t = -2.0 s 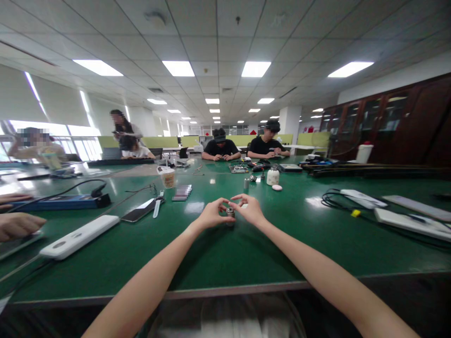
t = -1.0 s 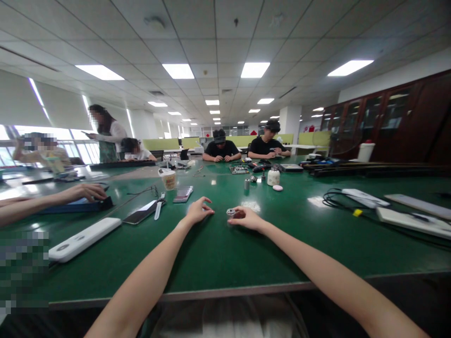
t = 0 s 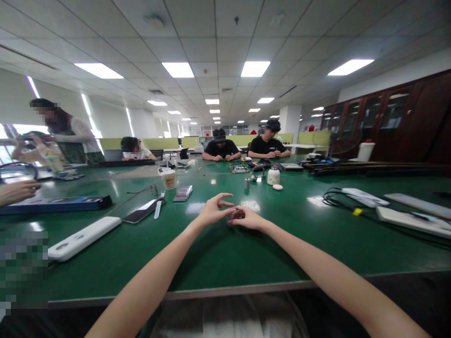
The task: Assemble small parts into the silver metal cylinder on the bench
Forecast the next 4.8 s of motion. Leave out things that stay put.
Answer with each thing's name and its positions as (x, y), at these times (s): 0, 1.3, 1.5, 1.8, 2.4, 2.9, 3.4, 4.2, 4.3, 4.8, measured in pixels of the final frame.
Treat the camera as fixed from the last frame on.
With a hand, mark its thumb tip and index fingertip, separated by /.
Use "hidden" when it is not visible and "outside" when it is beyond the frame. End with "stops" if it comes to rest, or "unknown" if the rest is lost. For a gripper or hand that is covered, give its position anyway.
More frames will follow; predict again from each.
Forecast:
left hand: (234, 212)/(232, 197) (234, 220)/(232, 210) (234, 220)/(232, 211) (233, 220)/(232, 210) (234, 220)/(232, 210) (233, 210)/(232, 202) (219, 203)/(215, 197) (232, 207)/(232, 200) (231, 207)/(232, 200) (234, 211)/(234, 199)
right hand: (230, 224)/(229, 213) (237, 202)/(237, 198) (231, 208)/(230, 204) (230, 205)/(231, 202) (228, 206)/(231, 203) (235, 211)/(234, 203) (228, 223)/(227, 214) (228, 223)/(228, 214) (228, 224)/(228, 215) (232, 222)/(228, 209)

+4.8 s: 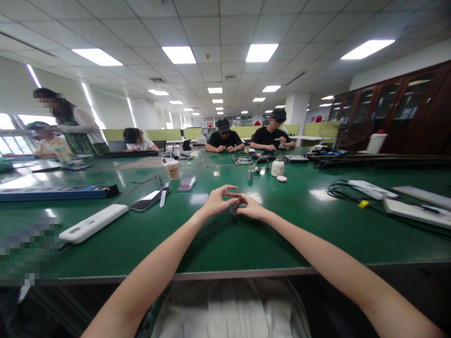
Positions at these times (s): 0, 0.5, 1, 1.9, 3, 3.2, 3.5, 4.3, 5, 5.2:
left hand: (238, 201)/(238, 189) (239, 212)/(236, 193) (240, 212)/(237, 196) (240, 212)/(237, 198) (239, 211)/(237, 201) (240, 211)/(238, 198) (238, 200)/(236, 192) (221, 200)/(218, 193) (239, 196)/(238, 190) (240, 199)/(238, 189)
right hand: (235, 212)/(232, 199) (235, 198)/(234, 192) (235, 198)/(238, 188) (244, 203)/(241, 198) (232, 197)/(233, 195) (240, 186)/(241, 186) (260, 182)/(253, 186) (262, 184)/(262, 191) (260, 185)/(260, 192) (258, 186)/(258, 193)

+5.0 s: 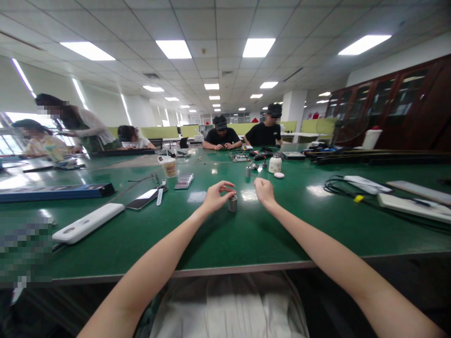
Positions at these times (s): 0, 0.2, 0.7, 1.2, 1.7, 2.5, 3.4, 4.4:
left hand: (236, 193)/(234, 187) (237, 195)/(235, 185) (237, 208)/(235, 198) (237, 208)/(236, 199) (237, 209)/(236, 199) (236, 208)/(236, 200) (235, 195)/(235, 195) (210, 193)/(210, 186)
right hand: (257, 182)/(257, 189) (255, 182)/(255, 190) (232, 194)/(233, 195) (245, 190)/(246, 190) (247, 197)/(249, 196) (232, 192)/(230, 193) (244, 186)/(238, 186) (244, 186)/(238, 186)

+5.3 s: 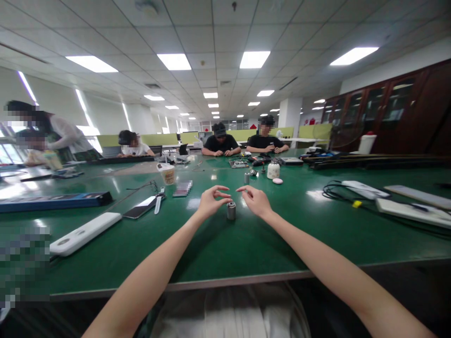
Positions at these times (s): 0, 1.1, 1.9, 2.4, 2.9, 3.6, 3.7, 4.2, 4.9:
left hand: (232, 200)/(228, 190) (216, 189)/(221, 194) (216, 189)/(218, 199) (224, 193)/(224, 201) (233, 202)/(232, 195) (217, 208)/(216, 199) (219, 205)/(219, 197) (232, 199)/(233, 194) (232, 201)/(235, 196)
right hand: (243, 192)/(237, 192) (230, 202)/(231, 203) (245, 202)/(247, 203) (231, 201)/(230, 200) (247, 191)/(239, 196) (246, 193)/(249, 200) (246, 193)/(250, 201) (245, 195)/(248, 202) (242, 199)/(237, 204)

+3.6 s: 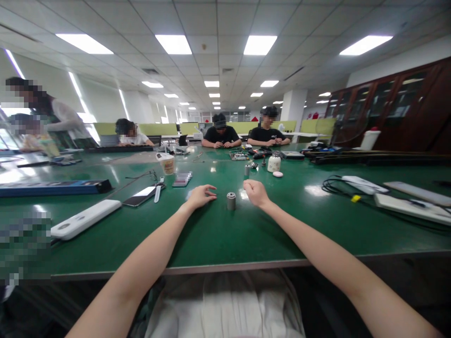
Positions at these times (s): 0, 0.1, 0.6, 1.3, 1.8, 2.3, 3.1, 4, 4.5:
left hand: (216, 198)/(216, 190) (219, 195)/(219, 188) (232, 190)/(233, 185) (231, 192)/(235, 188) (222, 186)/(229, 187) (217, 184)/(223, 184) (215, 183)/(221, 193) (231, 187)/(229, 186) (224, 188)/(221, 179)
right hand: (246, 185)/(249, 192) (246, 185)/(250, 192) (245, 186)/(248, 193) (242, 190)/(237, 195) (235, 192)/(231, 192) (229, 191)/(230, 193) (244, 194)/(246, 194) (240, 179)/(238, 192) (239, 181)/(238, 194)

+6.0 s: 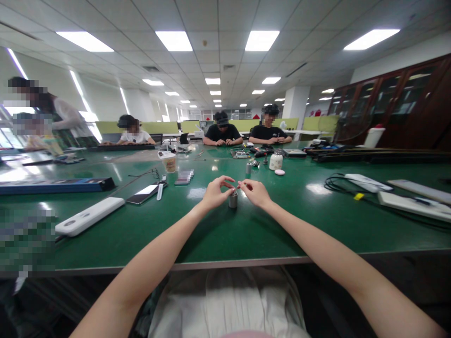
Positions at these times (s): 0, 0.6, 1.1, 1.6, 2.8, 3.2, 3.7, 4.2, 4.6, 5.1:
left hand: (234, 189)/(234, 182) (220, 181)/(228, 184) (217, 181)/(218, 191) (217, 181)/(217, 191) (225, 186)/(229, 187) (235, 192)/(235, 185) (220, 197)/(221, 193) (232, 187)/(233, 183) (235, 191)/(238, 187) (221, 183)/(225, 191)
right hand: (239, 183)/(239, 190) (233, 191)/(232, 191) (246, 192)/(247, 192) (245, 193)/(246, 192) (233, 190)/(232, 192) (246, 181)/(239, 181) (246, 185)/(237, 186) (245, 187)/(237, 188) (244, 185)/(238, 184) (232, 187)/(233, 190)

